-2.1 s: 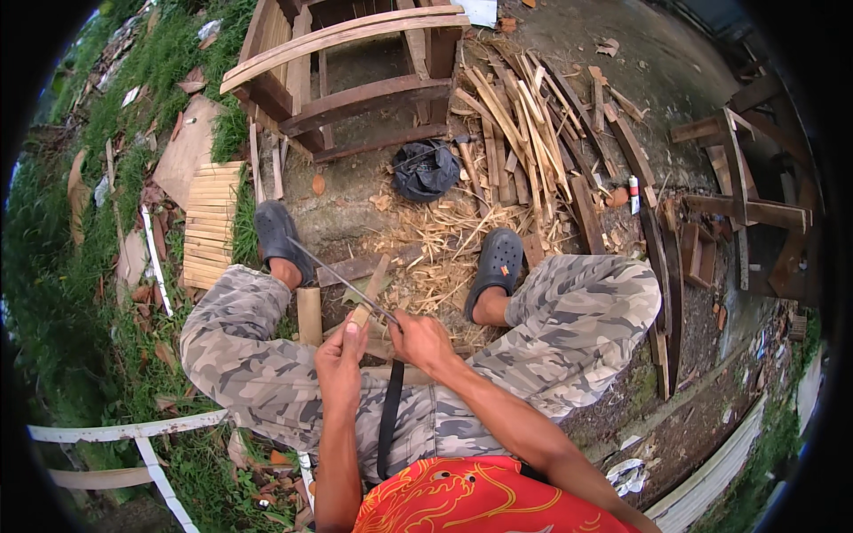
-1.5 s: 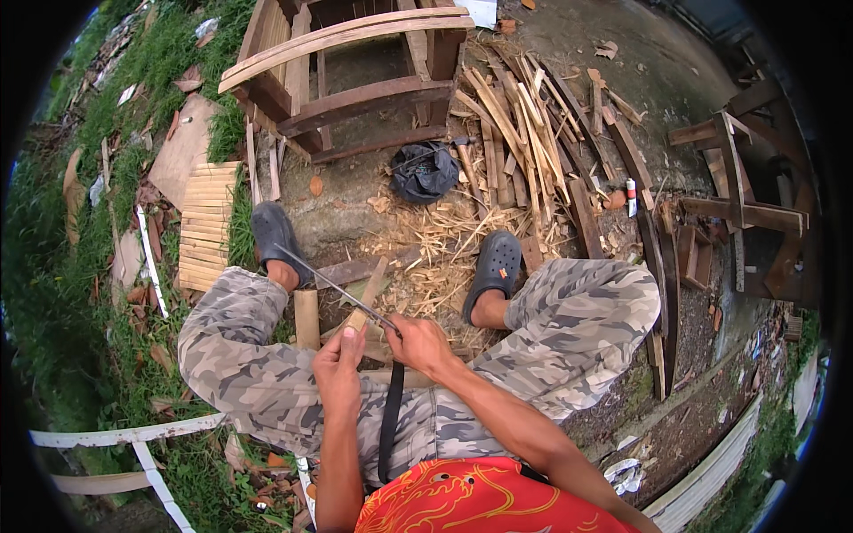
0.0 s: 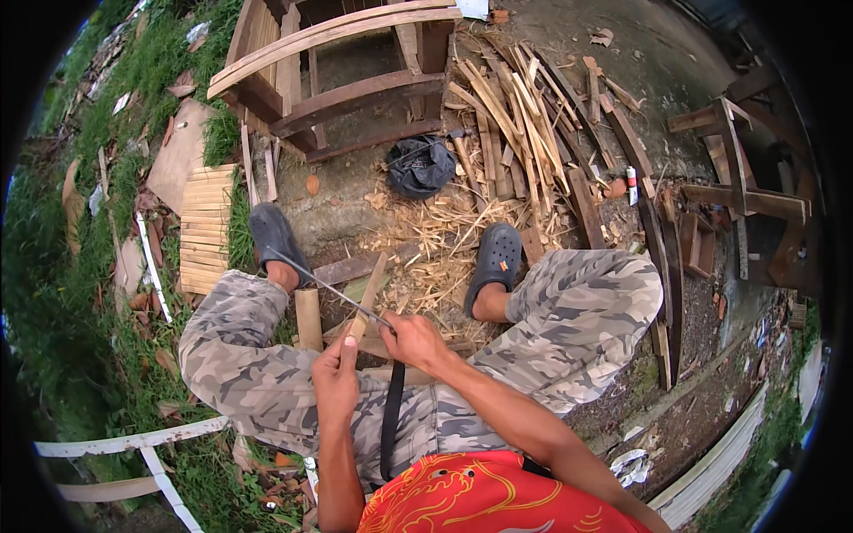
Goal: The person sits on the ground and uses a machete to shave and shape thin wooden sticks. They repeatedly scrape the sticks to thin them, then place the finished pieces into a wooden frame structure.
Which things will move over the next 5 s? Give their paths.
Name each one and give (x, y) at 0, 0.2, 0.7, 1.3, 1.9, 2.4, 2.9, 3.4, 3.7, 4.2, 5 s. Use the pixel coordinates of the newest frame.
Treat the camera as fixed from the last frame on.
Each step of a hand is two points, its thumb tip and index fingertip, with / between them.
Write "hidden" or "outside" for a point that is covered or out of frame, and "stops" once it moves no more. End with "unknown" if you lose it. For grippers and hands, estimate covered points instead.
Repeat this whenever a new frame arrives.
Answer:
machete: (339, 294) (319, 307) (312, 306) (334, 285) (347, 294) (327, 301) (314, 314) (315, 314) (311, 309) (316, 295) (331, 285)
left hand: (351, 340)/(357, 331) (346, 330)/(355, 322) (341, 328)/(348, 317) (339, 328)/(349, 317) (340, 321)/(336, 312) (354, 330)/(350, 322) (357, 332)/(353, 321) (357, 331)/(355, 321) (358, 332)/(357, 325) (355, 324)/(354, 316) (355, 320)/(351, 306)

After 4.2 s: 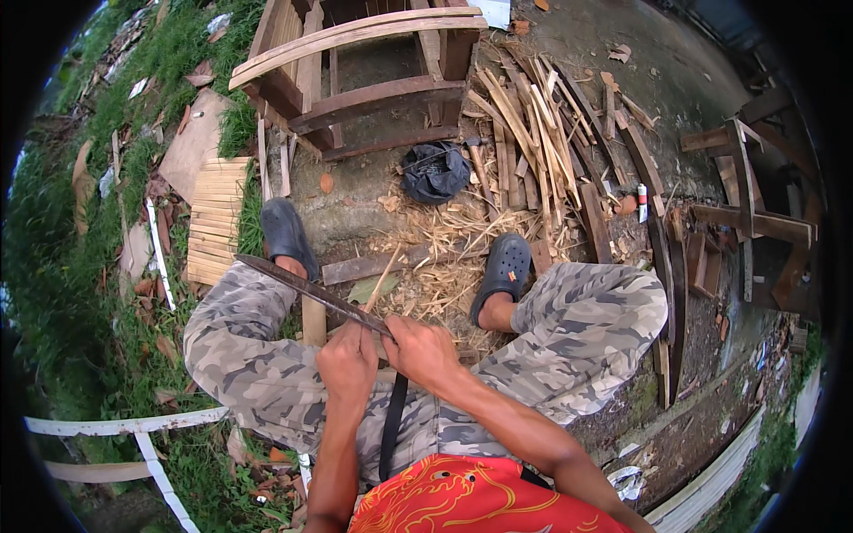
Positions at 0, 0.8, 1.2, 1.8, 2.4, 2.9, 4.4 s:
machete: (327, 297) (341, 288) (327, 298) (326, 298) (333, 304) (332, 318) (378, 270)
left hand: (363, 329)/(363, 321) (364, 325)/(361, 311) (355, 326)/(351, 316) (351, 327)/(347, 316) (358, 335)/(357, 322) (361, 345)/(361, 333) (338, 325)/(335, 317)
right hand: (386, 340)/(392, 331) (392, 330)/(399, 327) (388, 330)/(394, 327) (381, 330)/(386, 326) (391, 335)/(395, 331) (395, 343)/(399, 337) (410, 302)/(416, 302)

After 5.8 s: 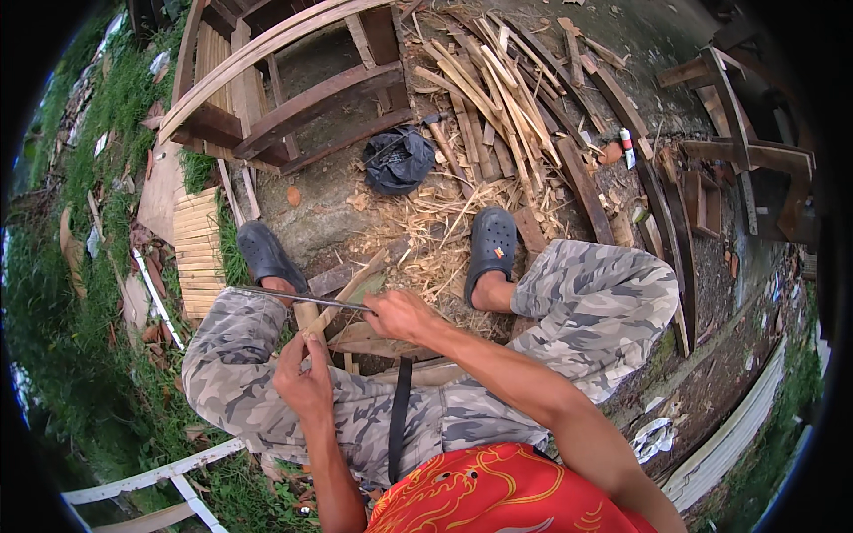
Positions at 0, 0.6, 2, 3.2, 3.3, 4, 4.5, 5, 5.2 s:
machete: (320, 301) (418, 274) (351, 301) (366, 270) (356, 284) (413, 271) (387, 265) (365, 291) (365, 286)
thin pale wooden stick: (339, 300) (341, 297) (356, 309) stops
left hand: (309, 338)/(303, 334) (307, 331)/(302, 326) (342, 364)/(334, 356) (337, 358)/(327, 354) (336, 359)/(326, 355) (329, 353)/(321, 348) (355, 360)/(349, 350) stops
right hand: (378, 306)/(382, 303) (421, 287)/(427, 290) (387, 319)/(391, 317) (404, 295)/(408, 294) (404, 297)/(408, 296) (430, 291)/(435, 293) (412, 298)/(420, 298) (403, 316)/(409, 313) (404, 311)/(410, 309)

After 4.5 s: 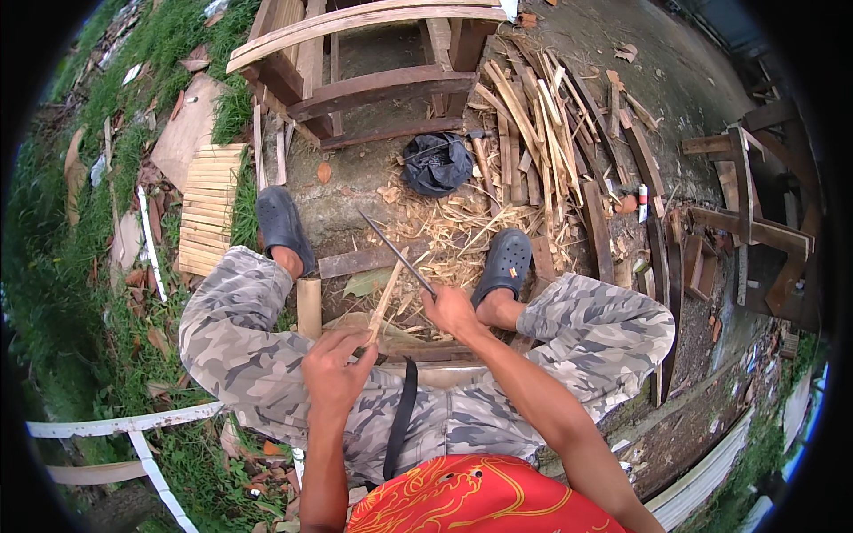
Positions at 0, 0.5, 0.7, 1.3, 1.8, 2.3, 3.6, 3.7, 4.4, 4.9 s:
machete: (405, 261) (381, 282) (381, 277) (377, 282) (386, 264) (399, 262) (421, 260) (424, 253) (387, 301) (343, 289)
thin pale wooden stick: (385, 298) (383, 295) (381, 294) (382, 295) (384, 291) (389, 296) (365, 282) (364, 287) (373, 293) (375, 291)
left hand: (369, 346)/(366, 334) (376, 347)/(372, 338) (374, 347)/(370, 337) (365, 350)/(362, 340) (360, 347)/(354, 341) (366, 348)/(357, 342) (326, 315)/(319, 309) (327, 317)/(320, 308) (364, 314)/(356, 304) (360, 315)/(352, 305)
right hand: (424, 299)/(430, 301) (413, 314)/(420, 312) (415, 310)/(420, 309) (419, 303)/(423, 302) (422, 290)/(427, 288) (420, 286)/(425, 283) (444, 294)/(445, 289) (450, 285)/(449, 280) (396, 332)/(406, 331) (386, 328)/(397, 325)

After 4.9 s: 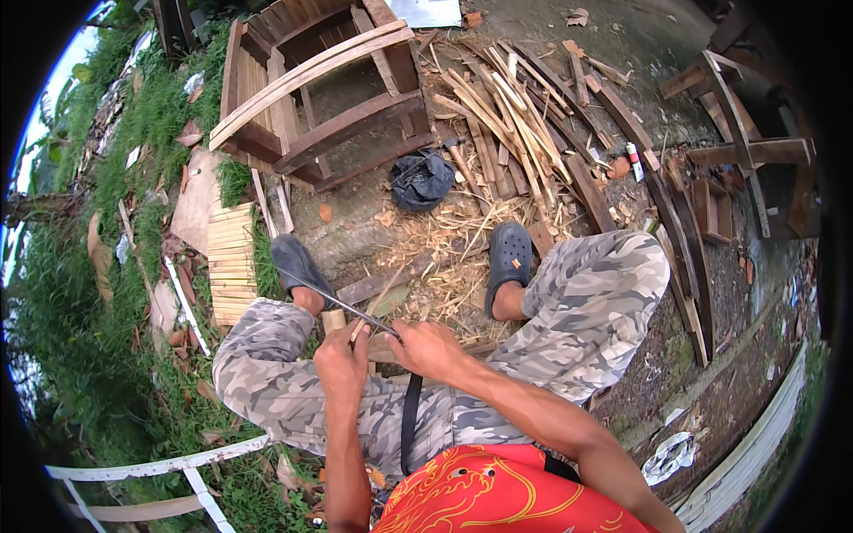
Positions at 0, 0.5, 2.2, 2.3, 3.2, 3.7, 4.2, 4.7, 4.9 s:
machete: (349, 309) (347, 306) (357, 291) (354, 294) (371, 277) (352, 301) (350, 299) (343, 308) (360, 299)
left hand: (365, 329)/(358, 321) (362, 332)/(354, 326) (355, 325)/(352, 319) (356, 326)/(353, 319) (355, 322)/(352, 315) (349, 331)/(346, 323) (352, 330)/(348, 322) (345, 335)/(342, 328) (344, 339)/(341, 332)
right hand: (393, 337)/(405, 334) (385, 337)/(394, 333) (392, 325)/(401, 327) (390, 328)/(399, 329) (398, 312)/(409, 315) (386, 332)/(397, 334) (385, 328)/(393, 330) (383, 334)/(391, 336) (390, 331)/(399, 332)

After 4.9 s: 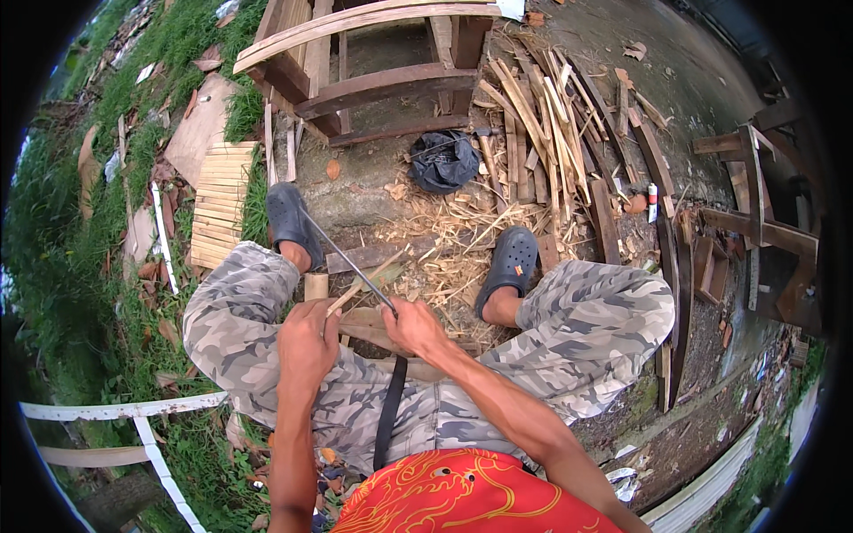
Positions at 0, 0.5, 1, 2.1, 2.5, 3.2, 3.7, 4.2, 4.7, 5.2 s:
machete: (357, 270) (339, 274) (355, 275) (340, 272) (365, 265) (380, 263) (366, 268) (417, 277) (444, 217) (650, 95)
thin pale wooden stick: (363, 282) (368, 283) (370, 282) (372, 282) (367, 281) (363, 277) (362, 272) (364, 268) (346, 242) (407, 130)
left hand: (336, 312)/(334, 303) (340, 316)/(339, 305) (347, 314)/(345, 302) (344, 313)/(343, 304) (333, 310)/(330, 302) (320, 308)/(317, 298) (318, 303)/(315, 298) (321, 290)/(313, 295) (250, 267)/(261, 262) (226, 197)/(244, 174)
right hand: (383, 311)/(391, 314) (373, 315)/(383, 319) (391, 325)/(401, 333) (388, 315)/(395, 315) (386, 302)/(391, 303) (403, 293)/(407, 297) (413, 304)/(414, 308) (431, 303)/(432, 308) (444, 254)/(449, 269) (654, 110)/(621, 123)

